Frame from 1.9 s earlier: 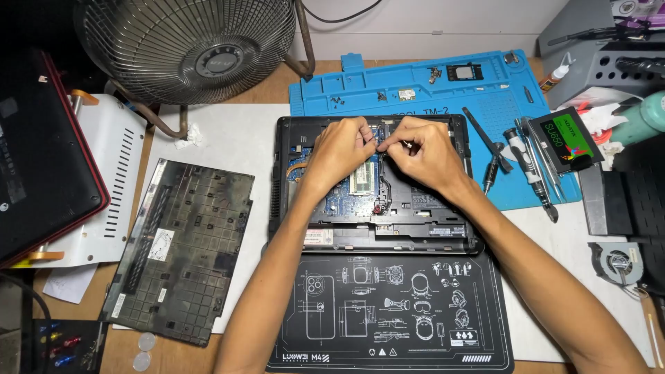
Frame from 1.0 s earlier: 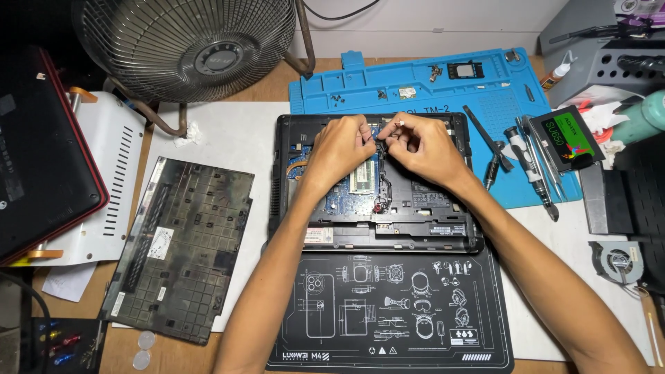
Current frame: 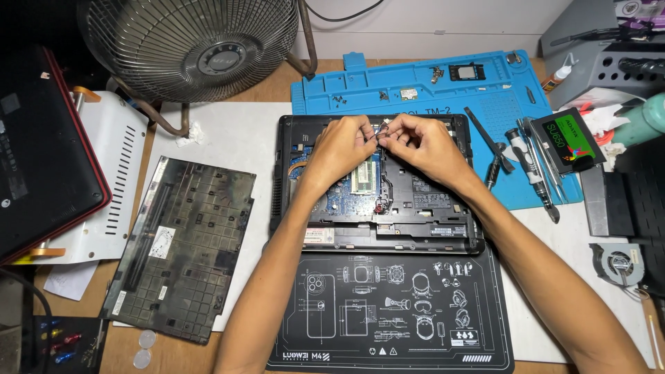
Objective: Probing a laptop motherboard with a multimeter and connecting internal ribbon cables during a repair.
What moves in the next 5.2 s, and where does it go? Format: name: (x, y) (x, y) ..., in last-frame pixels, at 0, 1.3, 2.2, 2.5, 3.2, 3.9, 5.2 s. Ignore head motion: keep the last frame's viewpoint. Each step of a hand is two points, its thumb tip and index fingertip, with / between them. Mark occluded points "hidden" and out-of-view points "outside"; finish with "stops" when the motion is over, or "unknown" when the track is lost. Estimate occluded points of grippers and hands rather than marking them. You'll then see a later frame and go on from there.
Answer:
right hand: (384, 145)/(383, 138) (384, 149)/(384, 143) (388, 143)/(385, 149) (388, 146)/(387, 154) (385, 145)/(384, 152) (384, 148)/(380, 147) (382, 150)/(380, 147)

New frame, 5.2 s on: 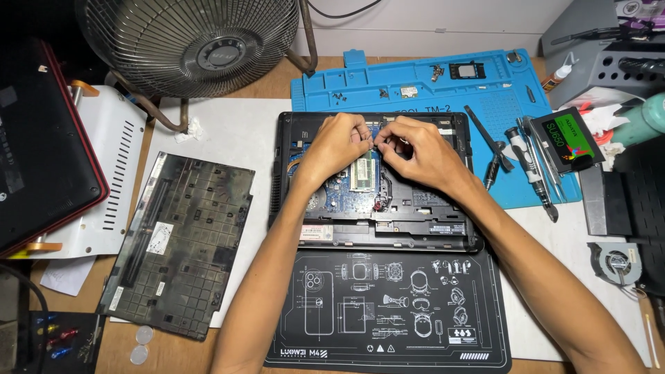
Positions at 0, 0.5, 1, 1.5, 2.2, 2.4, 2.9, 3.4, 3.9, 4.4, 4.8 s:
left hand: (368, 144)/(366, 145) (371, 144)/(370, 139) (366, 144)/(373, 137) (365, 143)/(375, 132) (366, 142)/(373, 128) (366, 141)/(373, 127) (371, 141)/(375, 135) stops
right hand: (382, 147)/(380, 144) (384, 146)/(380, 143) (385, 147)/(381, 145) (387, 148)/(381, 138) (386, 146)/(381, 126) stops

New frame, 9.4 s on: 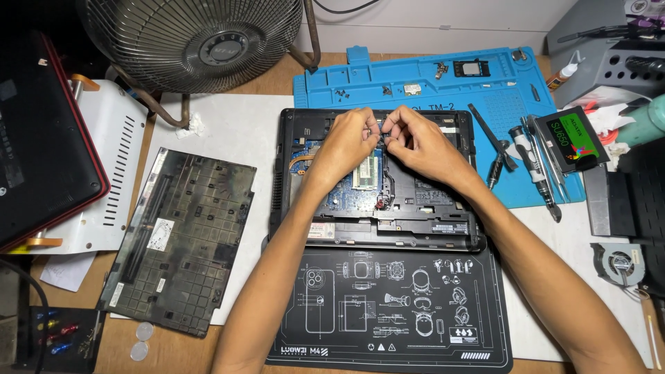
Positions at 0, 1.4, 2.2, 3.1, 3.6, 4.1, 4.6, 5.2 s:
left hand: (374, 138)/(374, 139) (374, 137)/(373, 140) (375, 140)/(371, 142) (376, 142)/(371, 144) (370, 142)/(372, 140) (370, 142)/(374, 140) (371, 141)/(376, 132) (368, 140)/(371, 120)

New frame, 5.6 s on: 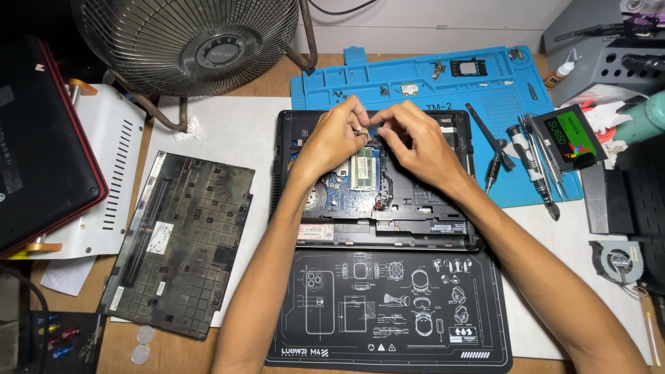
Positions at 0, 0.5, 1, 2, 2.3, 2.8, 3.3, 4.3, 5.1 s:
left hand: (365, 139)/(367, 123) (362, 140)/(366, 121) (362, 140)/(368, 120) (363, 141)/(371, 124) (361, 142)/(370, 125) (364, 140)/(370, 128) (372, 137)/(370, 132) (371, 139)/(376, 135) (371, 141)/(373, 141)
right hand: (382, 131)/(375, 122) (380, 141)/(359, 133) (376, 135)/(369, 132) (380, 138)/(377, 132) (378, 141)/(377, 136) (378, 145)/(375, 140) (379, 135)/(378, 128) stops

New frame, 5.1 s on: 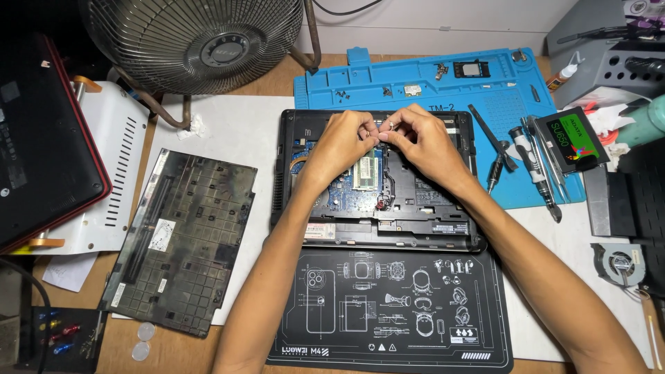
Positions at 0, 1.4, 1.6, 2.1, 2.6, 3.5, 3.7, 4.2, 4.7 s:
right hand: (382, 135)/(383, 130) (391, 122)/(394, 113) (392, 123)/(391, 117) (393, 124)/(391, 118) (392, 125)/(392, 119) (392, 127)/(391, 122) (392, 127)/(392, 124) (393, 127)/(391, 124) (392, 125)/(390, 118)

